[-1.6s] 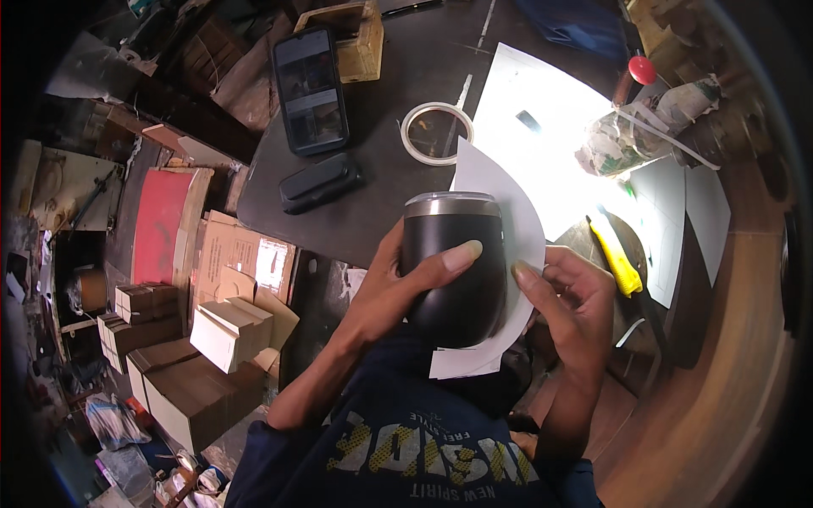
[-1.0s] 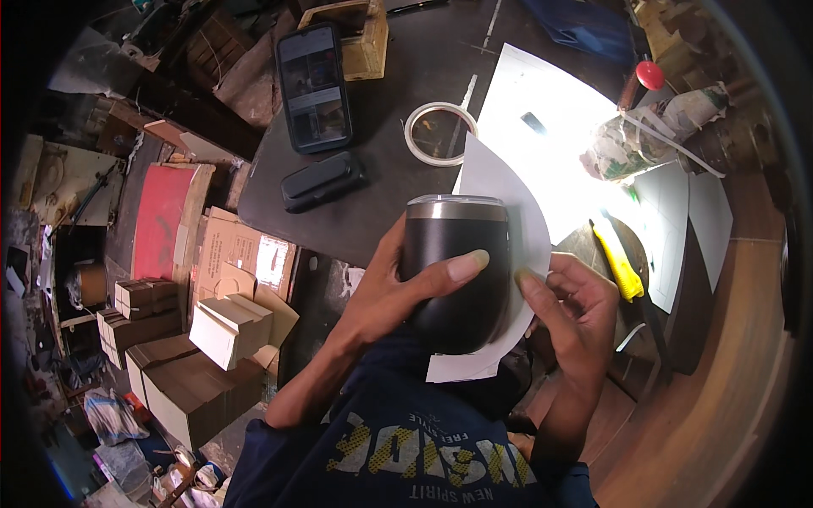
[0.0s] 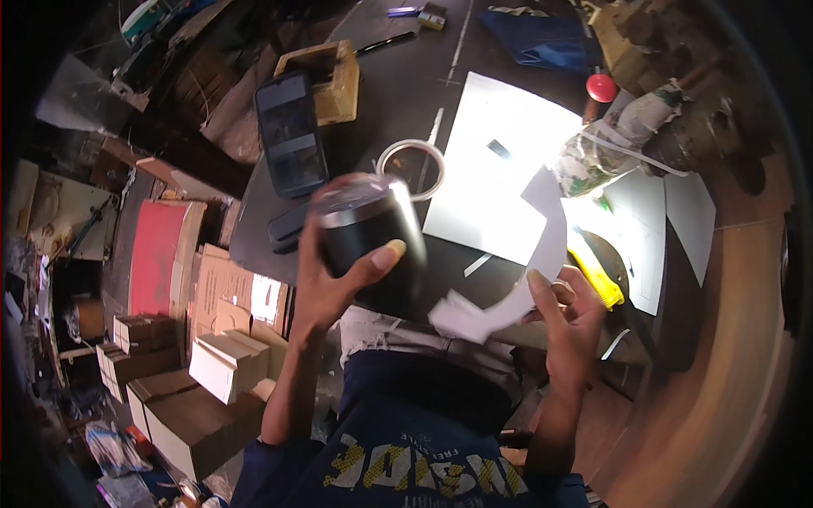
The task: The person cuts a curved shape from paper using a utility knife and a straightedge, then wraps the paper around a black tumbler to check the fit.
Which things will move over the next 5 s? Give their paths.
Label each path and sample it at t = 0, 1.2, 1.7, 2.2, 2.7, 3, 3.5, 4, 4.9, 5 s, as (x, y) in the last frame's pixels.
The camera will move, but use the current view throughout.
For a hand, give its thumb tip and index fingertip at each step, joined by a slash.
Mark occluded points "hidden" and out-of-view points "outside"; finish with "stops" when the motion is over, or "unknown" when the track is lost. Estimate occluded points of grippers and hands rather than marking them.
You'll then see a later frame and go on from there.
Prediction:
black tumbler with clear lid: (368, 239) (354, 209) stops
curved white paper template: (546, 264) (516, 309) (508, 311) (528, 308) (548, 313) (530, 318) (561, 303) stops
yellow utility knife: (593, 271) (593, 271) (599, 260) (632, 297) (599, 363) (651, 393) (536, 404) (535, 414) stops
long dark metal straightedge: (574, 244) (574, 244) (574, 244) (574, 244) (574, 258) (619, 288) (478, 294) (475, 306) stops
left hand: (400, 252)/(363, 183) (435, 304)/(432, 281) (427, 309)/(425, 282) (440, 316)/(437, 290) (461, 323)/(461, 294) (442, 327)/(442, 298) (464, 319)/(471, 272) (467, 314)/(460, 257) (472, 315)/(467, 258) (471, 315)/(467, 258)
right hand: (527, 277)/(532, 267) (603, 263)/(619, 251) (595, 276)/(611, 267) (603, 305)/(620, 293) (602, 349)/(610, 328) (631, 382)/(633, 380) (518, 385)/(523, 376) (514, 395)/(522, 389) stops

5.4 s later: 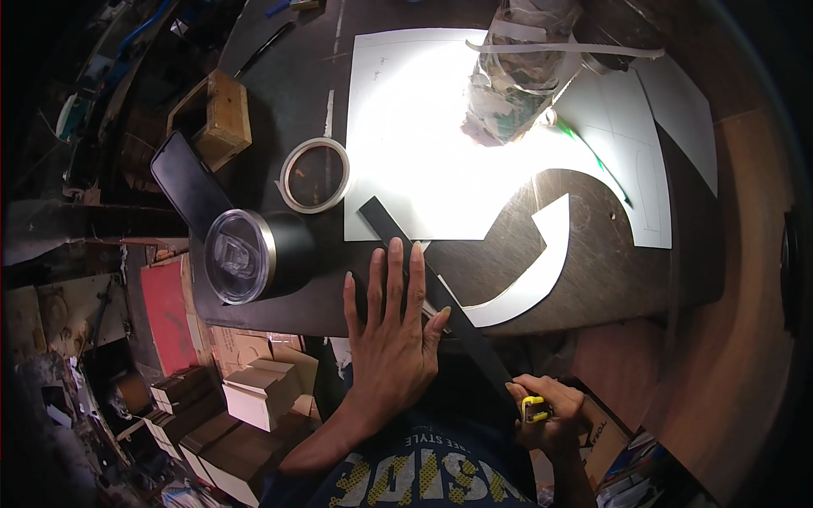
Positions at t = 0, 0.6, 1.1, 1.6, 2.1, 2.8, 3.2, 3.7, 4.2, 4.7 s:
curved white paper template: (533, 286) (533, 286) (533, 286) (533, 286) (533, 286) (533, 286) (533, 286) (533, 286) (513, 344) (458, 373)
yellow utility knife: (533, 408) (551, 389) (507, 329) (472, 318) (475, 322) (497, 350) (504, 352) (601, 280) (576, 193) (543, 243)
long dark metal straightedge: (442, 298) (446, 302) (448, 298) (446, 298) (444, 297) (447, 297) (448, 297) (524, 224) (526, 171) (516, 175)
right hand: (510, 386)/(517, 378) (528, 376)/(539, 361) (502, 354)/(519, 311) (478, 346)/(491, 309) (481, 352)/(496, 327) (497, 381)/(514, 354) (498, 375)/(519, 349) (583, 293)/(603, 272) (569, 231)/(590, 195) (473, 366)/(472, 328)

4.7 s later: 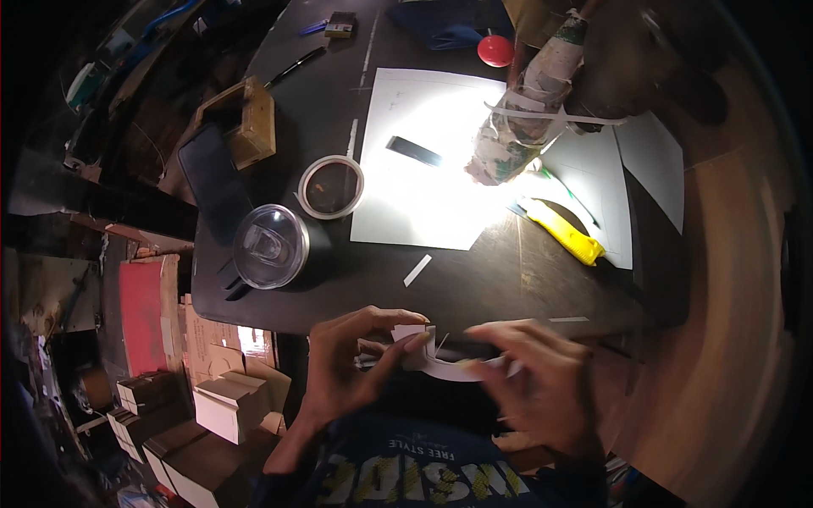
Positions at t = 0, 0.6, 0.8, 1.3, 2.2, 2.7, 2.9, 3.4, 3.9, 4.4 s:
black tumbler with clear lid: (278, 246) (278, 246) (278, 246) (278, 246) (340, 308) (351, 330) (351, 329) (361, 308) (368, 300) (376, 297)
curved white paper template: (460, 370) (506, 322) (506, 311) (476, 271) (472, 255) (427, 290) (428, 292) (433, 274) (441, 265) (439, 268)
left hand: (415, 336)/(416, 315) (396, 317)/(386, 299) (395, 317)/(381, 304) (414, 369)/(416, 344) (322, 318)/(326, 228) (341, 344)/(335, 243) (343, 345)/(334, 245) (350, 305)/(338, 232) (360, 289)/(342, 225) (357, 291)/(334, 228)
right hand: (475, 362)/(477, 329) (482, 398)/(488, 396) (468, 359)/(475, 348) (461, 335)/(462, 331) (477, 287)/(477, 257) (439, 310)/(440, 281) (435, 314)/(437, 288) (442, 292)/(443, 264) (449, 284)/(449, 255) (451, 286)/(450, 254)

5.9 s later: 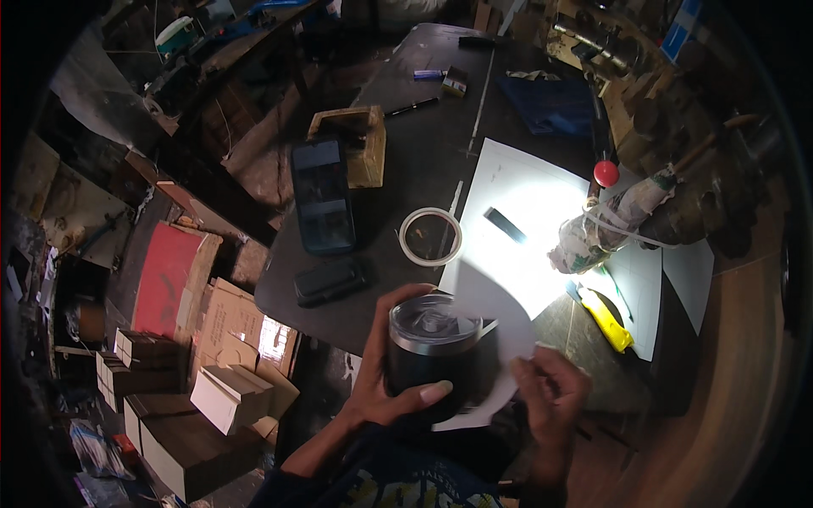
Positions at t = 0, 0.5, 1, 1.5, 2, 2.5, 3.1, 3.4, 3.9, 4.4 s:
black tumbler with clear lid: (434, 356) (447, 128) (443, 133) (448, 137) stops
curved white paper template: (514, 343) (496, 315) (479, 322) (479, 322) (479, 322) (479, 322) (479, 322) (479, 322) (479, 322) (446, 326)
yellow utility knife: (605, 319) (605, 319) (593, 309) (538, 293) (527, 275) (511, 267) (544, 335) (573, 354) (605, 325) (605, 325)
roll of white tape: (431, 236) (431, 236) (431, 236) (431, 236) (431, 236) (431, 236) (431, 236) (431, 236) (402, 263) (346, 295)
large white paper sheet: (540, 235) (540, 235) (540, 235) (540, 235) (540, 235) (540, 235) (555, 241) (552, 225) stops
left hand: (441, 384)/(414, 278) (470, 158)/(419, 102) (471, 165)/(418, 111) (454, 310)/(449, 256) (493, 281)/(492, 218) (485, 302)/(486, 222) (487, 300)/(483, 216) (490, 296)/(479, 211) (407, 283)/(404, 267) (387, 307)/(377, 292)
right hand: (518, 361)/(520, 342) (500, 319)/(503, 296) (587, 318)/(603, 302) (530, 293)/(549, 276) (527, 291)/(534, 280) (518, 277)/(527, 266) (541, 351)/(552, 336) (570, 366)/(585, 351) (515, 308)/(532, 294) (483, 344)/(485, 330)

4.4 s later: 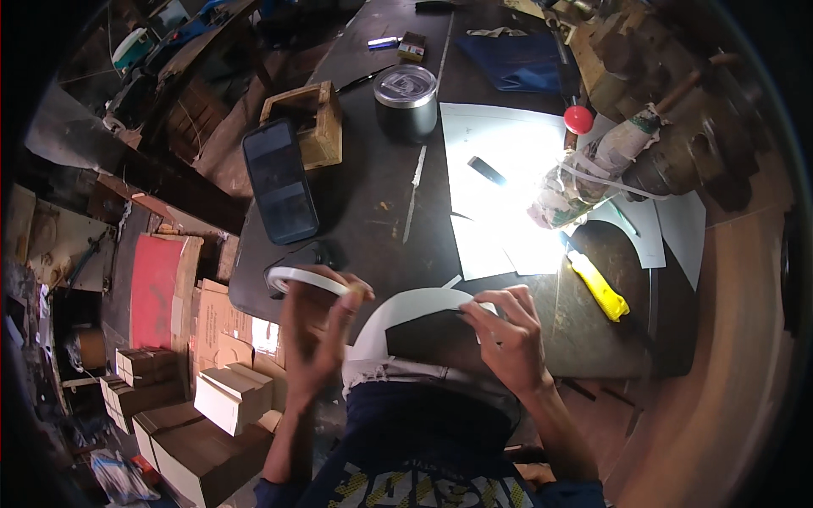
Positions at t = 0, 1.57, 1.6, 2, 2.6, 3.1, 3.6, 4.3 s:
curved white paper template: (423, 301) (385, 278) stops
roll of white tape: (309, 283) (416, 364) (418, 364) (431, 375) (412, 307) (407, 324) (394, 381) (375, 213)
left hand: (355, 290)/(343, 275) (392, 327)/(418, 264) (392, 328)/(420, 265) (425, 365)/(449, 297) (469, 316)/(466, 309) (461, 319)/(463, 311) (455, 346)/(459, 314) (405, 241)/(360, 205)
right hand: (467, 316)/(467, 300) (502, 340)/(505, 316) (494, 347)/(492, 326) (471, 386)/(463, 379) (501, 351)/(508, 352) (486, 335)/(494, 331) (482, 328)/(491, 324) (500, 331)/(511, 317)

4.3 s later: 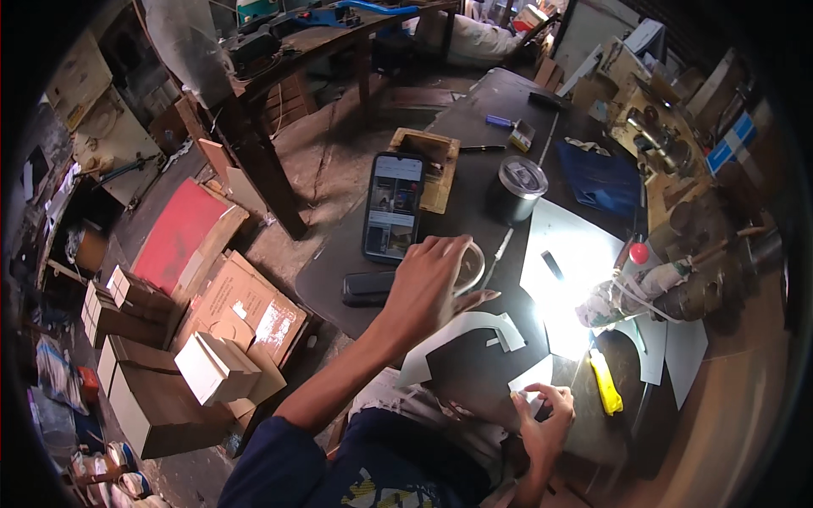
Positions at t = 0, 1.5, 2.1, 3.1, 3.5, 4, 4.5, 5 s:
roll of white tape: (460, 267) (454, 249) stops
left hand: (477, 298)/(452, 255) (399, 264)/(359, 202) (391, 273)/(352, 212) (398, 266)/(369, 203) (397, 268)/(373, 204) (403, 290)/(391, 242) (410, 316)/(397, 267) (401, 253)/(372, 191)

